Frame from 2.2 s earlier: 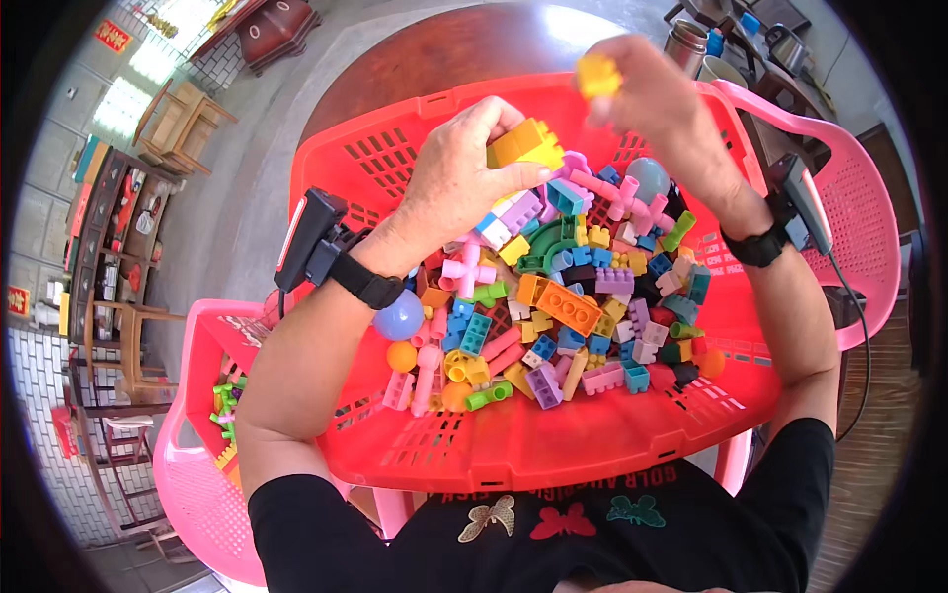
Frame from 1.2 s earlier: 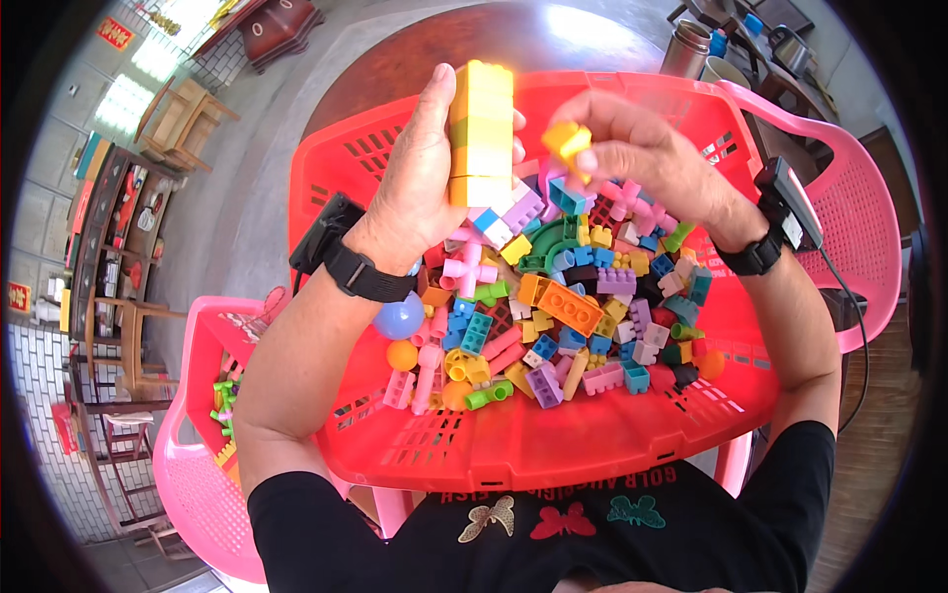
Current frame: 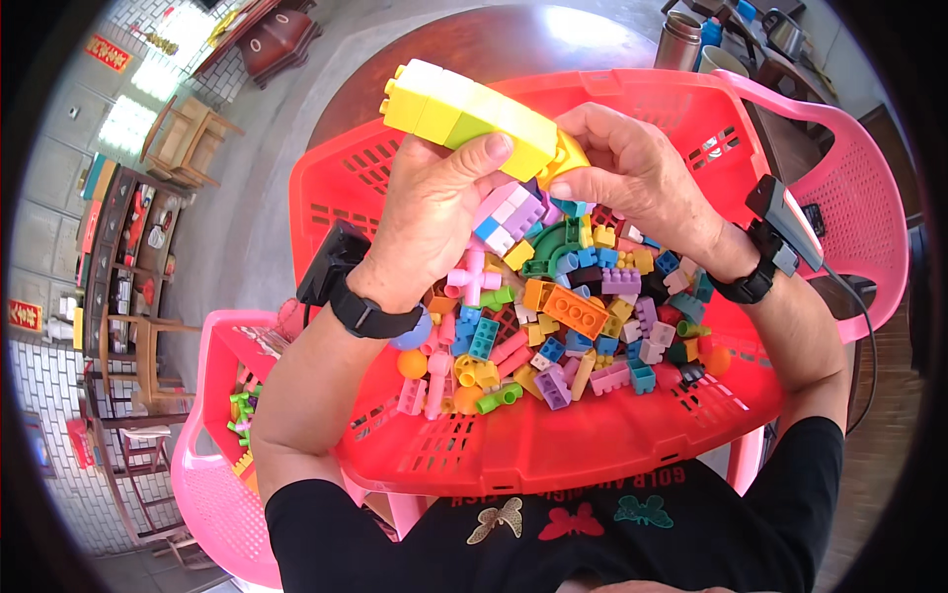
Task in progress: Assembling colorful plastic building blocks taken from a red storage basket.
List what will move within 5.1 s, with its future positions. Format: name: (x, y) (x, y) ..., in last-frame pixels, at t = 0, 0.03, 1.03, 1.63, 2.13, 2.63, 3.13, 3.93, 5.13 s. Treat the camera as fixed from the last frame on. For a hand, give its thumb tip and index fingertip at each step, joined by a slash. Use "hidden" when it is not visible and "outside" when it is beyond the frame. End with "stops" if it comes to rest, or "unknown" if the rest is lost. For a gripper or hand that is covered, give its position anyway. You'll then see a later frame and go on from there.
long yellow block stack with a lime band: (471, 119) (473, 120) (498, 140) (485, 134) (496, 137) (496, 139) (519, 144) (515, 136) (560, 118)
small yellow block: (564, 159) (566, 159) (568, 203) (577, 168) (583, 173) (559, 192) (575, 211) (576, 206) (604, 185)
left hand: (493, 129)/(495, 99) (499, 134)/(499, 103) (533, 171)/(532, 141) (520, 151)/(519, 123) (524, 151)/(529, 127) (520, 137)/(533, 132) (541, 145)/(569, 142) (520, 143)/(555, 125) (606, 244)/(577, 120)
right hand: (555, 180)/(558, 144) (553, 181)/(560, 143) (554, 219)/(552, 141) (561, 190)/(572, 116) (562, 194)/(576, 131) (548, 203)/(549, 137) (557, 230)/(550, 94) (571, 231)/(558, 99) (589, 221)/(553, 84)

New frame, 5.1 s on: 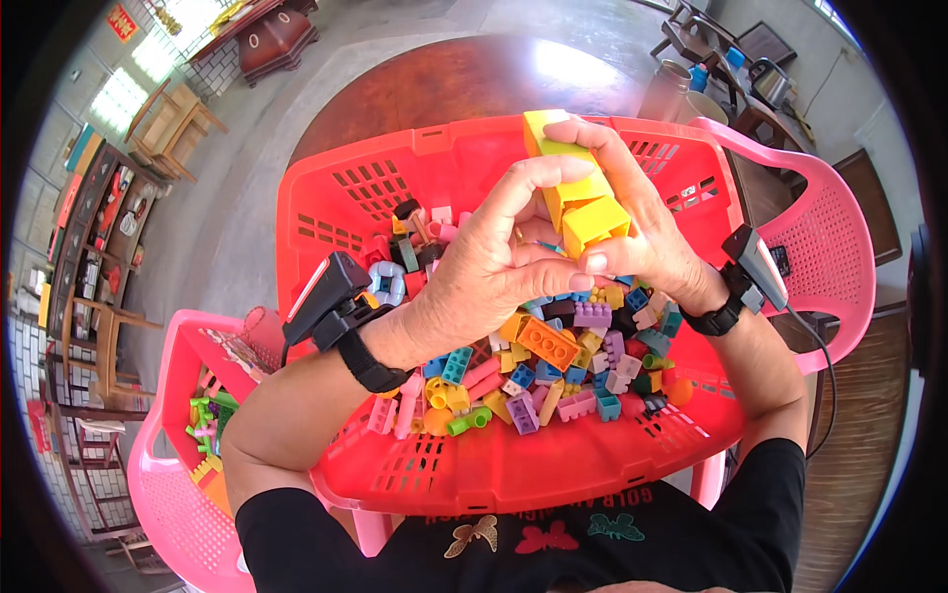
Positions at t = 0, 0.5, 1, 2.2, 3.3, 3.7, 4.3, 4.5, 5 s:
long yellow block stack with a lime band: (563, 160) (561, 162) (535, 129) (521, 204) (535, 202) (532, 202) (538, 216) (550, 216) (549, 226)
small yellow block: (595, 225) (602, 243) (568, 217) (602, 187) (595, 151) (572, 181) (573, 197) (585, 198) (580, 208)
left hand: (594, 280)/(578, 164) (594, 283)/(586, 188) (556, 240)/(565, 168) (540, 241)/(521, 194) (563, 244)/(538, 190) (561, 237)/(530, 192) (554, 254)/(518, 200) (552, 256)/(520, 202) (559, 266)/(524, 215)
right hand: (581, 258)/(558, 126) (617, 263)/(554, 129) (557, 229)/(561, 109) (573, 202)/(567, 162) (597, 134)/(575, 147) (576, 173)/(566, 173) (563, 216)/(554, 181) (570, 219)/(561, 180) (565, 223)/(561, 190)

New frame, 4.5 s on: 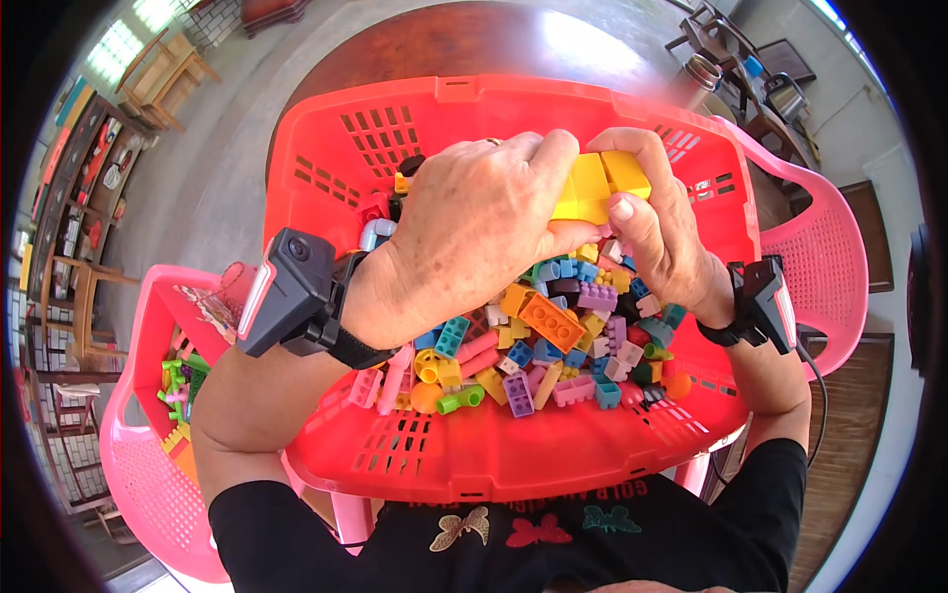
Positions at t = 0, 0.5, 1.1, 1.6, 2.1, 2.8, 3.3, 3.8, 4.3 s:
long yellow block stack with a lime band: (579, 188) (579, 205) (571, 183) (523, 183) (496, 175) (507, 175) (501, 172) (549, 155) (550, 163)
small yellow block: (625, 175) (616, 185) (593, 170) (729, 73) hidden hidden hidden hidden hidden
left hand: (575, 232)/(549, 169) (581, 243)/(550, 184) (572, 220)/(543, 180) (512, 217)/(487, 177) (483, 202)/(456, 173) (482, 200)/(465, 184) (476, 195)/(469, 162) (547, 214)/(557, 148) (549, 203)/(572, 107)
right hand: (609, 195)/(597, 152) (601, 198)/(595, 163) (596, 157)/(564, 167) (723, 81)/(718, 60) (697, 179)/(701, 180) (695, 190)/(682, 185) (732, 176)/(719, 167) (571, 157)/(554, 105) (565, 182)/(558, 120)

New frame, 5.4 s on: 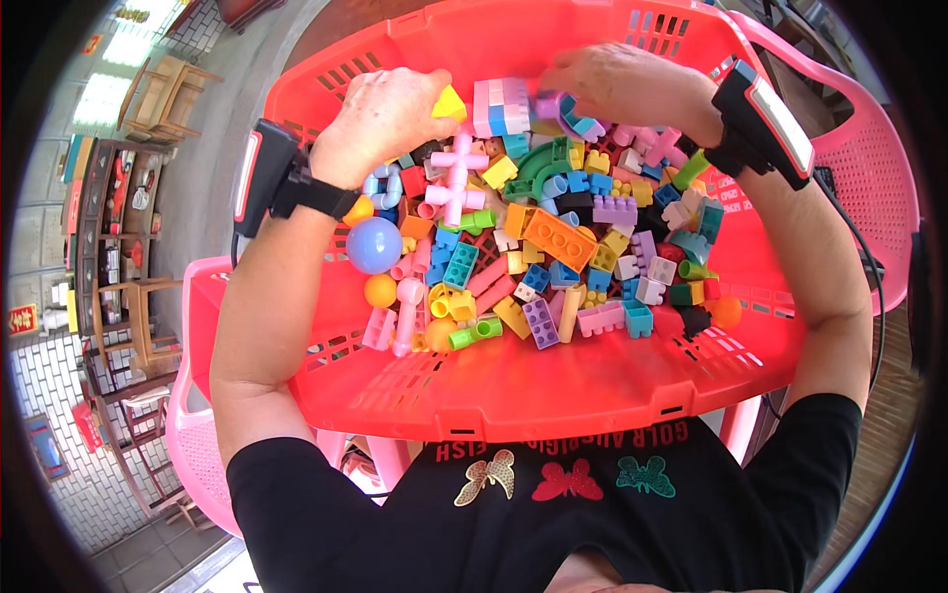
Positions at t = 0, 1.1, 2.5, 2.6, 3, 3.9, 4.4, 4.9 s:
long yellow block stack with a lime band: (447, 104) (415, 109) stops
pink cross-shaped pipe chain: (458, 178) (458, 178) (458, 178) (458, 178) (458, 178) (433, 190) (457, 163) (424, 25)
pink pipe chain with green end: (649, 142) (649, 142) (649, 142) (649, 142) (649, 142) (621, 113) (551, 33) (588, 29)
left hand: (451, 124)/(432, 91) (490, 185)/(542, 148) (499, 146)/(544, 97) (492, 146)/(532, 94) (479, 122)/(509, 79) (453, 176)/(427, 149) (457, 171)/(428, 152) (424, 26)/outside
right hand: (580, 109)/(542, 86) (591, 122)/(547, 93) (603, 131)/(554, 92) (606, 136)/(564, 95) (602, 105)/(570, 64) (587, 67)/(604, 53) outside outside

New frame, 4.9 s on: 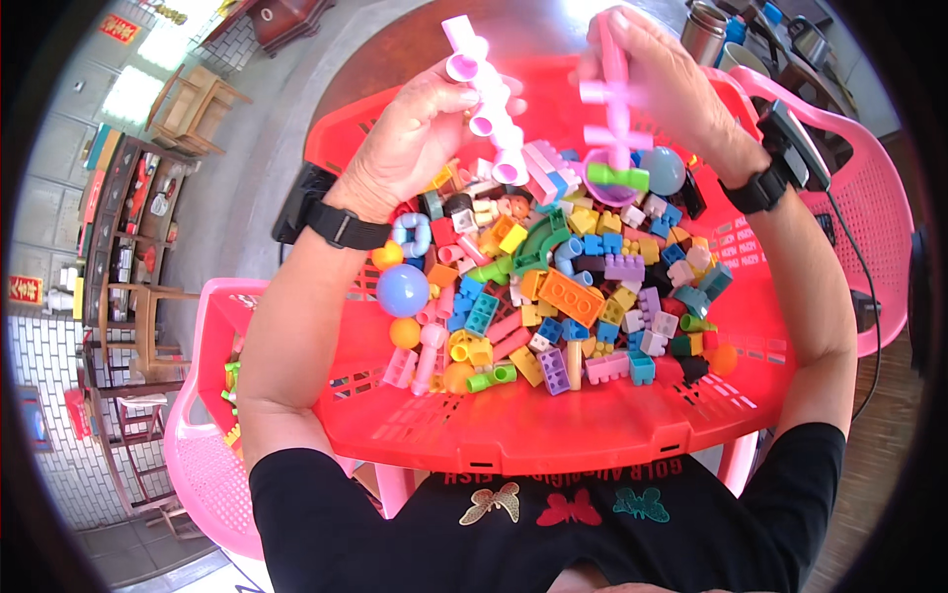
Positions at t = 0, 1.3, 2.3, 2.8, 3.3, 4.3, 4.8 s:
pink cross-shaped pipe chain: (486, 101) (452, 61) (504, 98) (519, 134) (530, 173) (552, 89) (530, 100)
pink pipe chain with green end: (616, 111) (592, 186) (630, 155) (633, 177) (637, 202) (669, 133) (651, 140)
left hand: (474, 91)/(503, 62) (459, 57)/(470, 47) (488, 112)/(489, 86) (519, 147)/(530, 118) (543, 183)/(552, 165) (491, 69)/(527, 94) (493, 144)/(493, 150)
right hand: (604, 33)/(593, 52) (545, 158)/(534, 163) (569, 105)/(588, 117) (560, 138)/(571, 143) (576, 167)/(542, 102) (592, 66)/(584, 66) (597, 58)/(588, 60)

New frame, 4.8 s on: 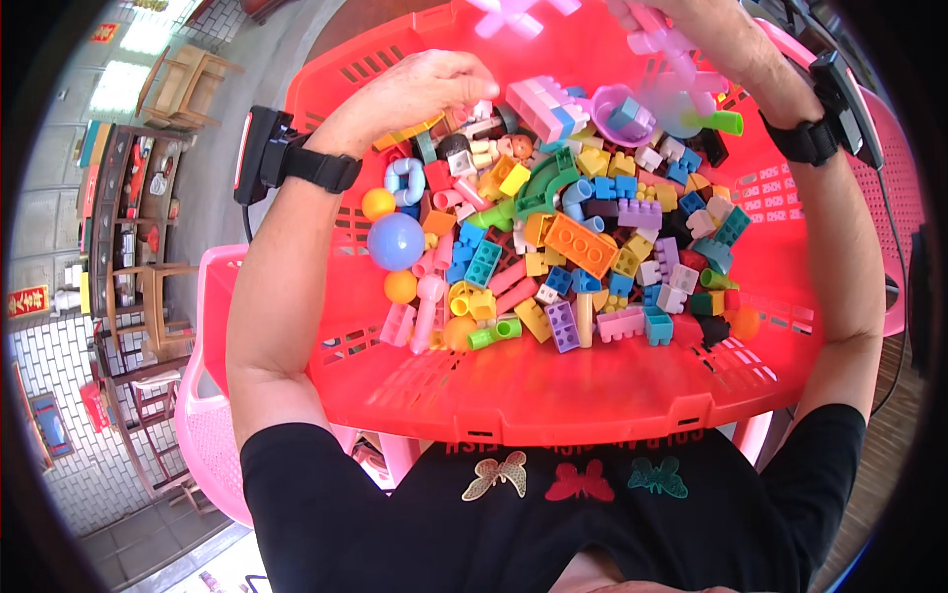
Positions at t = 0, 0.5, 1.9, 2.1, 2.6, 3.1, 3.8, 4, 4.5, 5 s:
pink cross-shaped pipe chain: (515, 12) hidden outside (531, 4) (517, 23) (538, 31) (535, 16) (536, 11) outside outside
pink pipe chain with green end: (670, 59) (669, 78) (644, 67) (644, 70) (646, 68) (646, 77) (642, 70) (643, 62) (663, 41) (662, 43)
small pink T-shaped pipe: hidden hidden hidden hidden hidden (528, 93) (402, 2) (420, 10) (420, 27) (467, 42)
small white block: (483, 153) hidden hidden hidden hidden hidden outside outside (455, 9) (500, 104)
left hand: (487, 79)/(488, 87) (474, 164)/(479, 147) (463, 197)/(465, 178) (464, 204)/(458, 182) (468, 202)/(443, 176) (508, 108)/(503, 103) outside outside (442, 16)/(454, 9) (486, 45)/(493, 47)
right hand: outside (589, 8)/(597, 13) outside/(575, 1) outside/(576, 2) outside/(582, 0) (592, 7)/(580, 21) outside/(580, 9) outside/(586, 7) outside outside

